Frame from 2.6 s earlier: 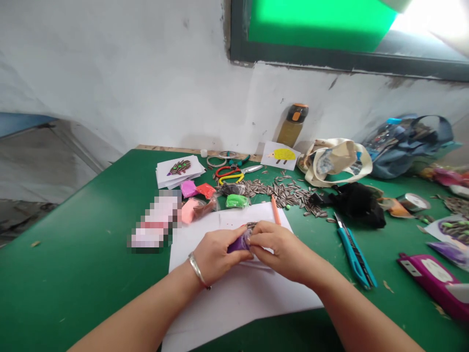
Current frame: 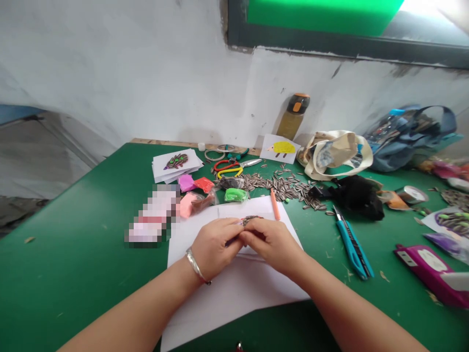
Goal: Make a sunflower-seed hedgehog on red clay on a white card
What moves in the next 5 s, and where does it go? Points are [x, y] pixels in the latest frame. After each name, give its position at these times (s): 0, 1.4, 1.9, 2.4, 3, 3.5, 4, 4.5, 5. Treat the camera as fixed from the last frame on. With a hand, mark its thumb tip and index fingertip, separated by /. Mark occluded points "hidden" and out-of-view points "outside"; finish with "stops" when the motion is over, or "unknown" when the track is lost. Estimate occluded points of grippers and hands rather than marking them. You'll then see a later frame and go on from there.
purple clay packet: [234, 236] [234, 232] [229, 231] [227, 228] stops
left hand: [245, 237]/[252, 234] [241, 231]/[246, 229] [240, 229]/[243, 225] [238, 226]/[240, 223] stops
right hand: [244, 234]/[244, 241] [250, 229]/[241, 235] [256, 219]/[251, 221] [260, 214]/[254, 211] [258, 215]/[261, 229] [262, 212]/[264, 226] [266, 209]/[268, 221] [266, 212]/[265, 221] [264, 217]/[259, 217]

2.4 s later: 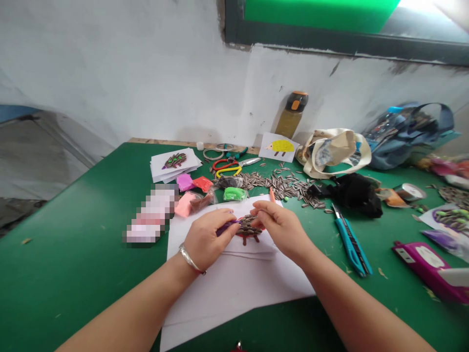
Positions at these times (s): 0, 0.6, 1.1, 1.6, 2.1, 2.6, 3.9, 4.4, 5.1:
left hand: [236, 225]/[238, 221] [237, 225]/[239, 221] [235, 222]/[236, 219] [236, 223]/[237, 220] [236, 224]/[237, 220] [236, 224]/[237, 221] [239, 226]/[240, 224] [239, 230]/[240, 228] [238, 231]/[239, 231]
right hand: [259, 212]/[252, 209] [257, 213]/[260, 228] [261, 210]/[263, 224] [265, 207]/[267, 219] [265, 211]/[264, 220] [263, 215]/[258, 216] [269, 219]/[263, 224] [264, 223]/[263, 227] [269, 222]/[267, 231]

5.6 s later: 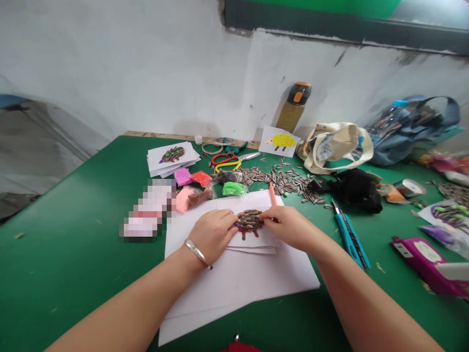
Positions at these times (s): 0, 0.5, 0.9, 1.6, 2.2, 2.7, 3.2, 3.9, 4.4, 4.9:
left hand: [238, 226]/[239, 225] [238, 226]/[239, 224] [238, 226]/[239, 224] [238, 226]/[239, 225] [238, 226]/[239, 225] [238, 226]/[239, 224] [238, 226]/[240, 224] [235, 220]/[236, 213] [236, 220]/[237, 214] [238, 222]/[239, 219]
right hand: [267, 220]/[260, 229] [269, 218]/[263, 223] [268, 218]/[260, 223] [269, 216]/[261, 221] [266, 221]/[259, 223] [263, 221]/[259, 223] [264, 218]/[260, 223] [289, 194]/[283, 193] [285, 192]/[280, 194] [261, 212]/[259, 215]

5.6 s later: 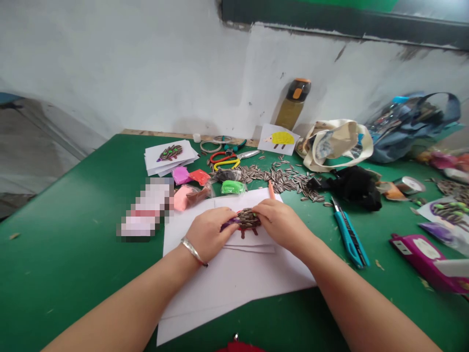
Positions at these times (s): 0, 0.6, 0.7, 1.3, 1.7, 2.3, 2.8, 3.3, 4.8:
left hand: [236, 224]/[240, 219] [237, 224]/[240, 221] [237, 224]/[240, 222] [238, 225]/[241, 224] [238, 226]/[240, 225] [237, 227]/[239, 227] [237, 226]/[241, 222] [238, 223]/[242, 214] [242, 232]/[250, 214]
right hand: [260, 213]/[252, 217] [260, 213]/[257, 219] [260, 213]/[258, 220] [262, 215]/[261, 221] [260, 215]/[256, 222] [258, 214]/[253, 219] [266, 211]/[258, 217] [261, 212]/[253, 216] [247, 226]/[245, 233]

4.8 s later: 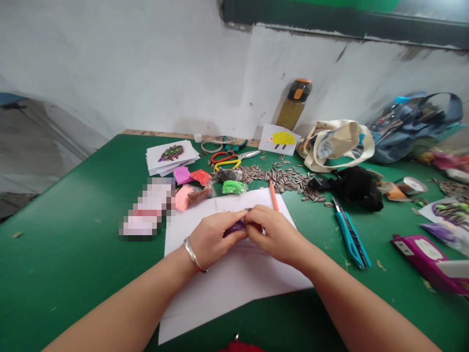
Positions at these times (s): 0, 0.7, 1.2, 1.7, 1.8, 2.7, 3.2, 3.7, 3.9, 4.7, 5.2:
purple clay packet: [236, 227] [236, 223] [217, 193] [221, 186] [219, 192] [213, 188] stops
small purple clay piece: hidden hidden [265, 200] [261, 203] [260, 204] [246, 208] [256, 207] [266, 206] hidden hidden hidden
left hand: [244, 231]/[251, 213] [241, 227]/[247, 209] [223, 195]/[221, 179] [229, 186]/[226, 174] [233, 190]/[231, 184] [248, 210]/[246, 214] [244, 212]/[239, 206] [240, 204]/[232, 213] [236, 198]/[233, 211] [238, 202]/[234, 214] [239, 202]/[235, 213]
right hand: [249, 226]/[247, 233] [251, 225]/[251, 229] [269, 195]/[267, 203] [264, 202]/[259, 200] [260, 204]/[258, 207] [251, 211]/[239, 202] [271, 197]/[263, 196] [271, 198]/[264, 199] [270, 199]/[266, 201] [269, 199]/[269, 208] [267, 200]/[269, 210]

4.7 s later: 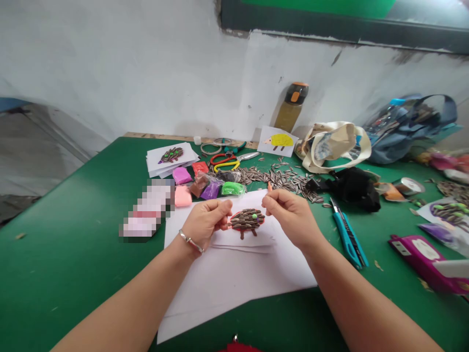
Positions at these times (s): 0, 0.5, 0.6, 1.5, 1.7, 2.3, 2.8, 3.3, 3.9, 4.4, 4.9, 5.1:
left hand: [235, 202]/[231, 215] [236, 202]/[233, 213] [235, 202]/[232, 215] [245, 209]/[244, 232] [247, 211]/[246, 231] [231, 208]/[234, 211] [237, 218]/[240, 218] [239, 225]/[242, 228] stops
right hand: [266, 200]/[265, 209] [264, 201]/[265, 210] [263, 201]/[265, 211] [240, 223]/[237, 226] [242, 221]/[240, 225] [259, 206]/[253, 207] [252, 211]/[249, 216] [259, 213]/[248, 217] [257, 216]/[248, 222] [259, 216]/[248, 221] [253, 215]/[247, 221] [251, 217]/[245, 221]

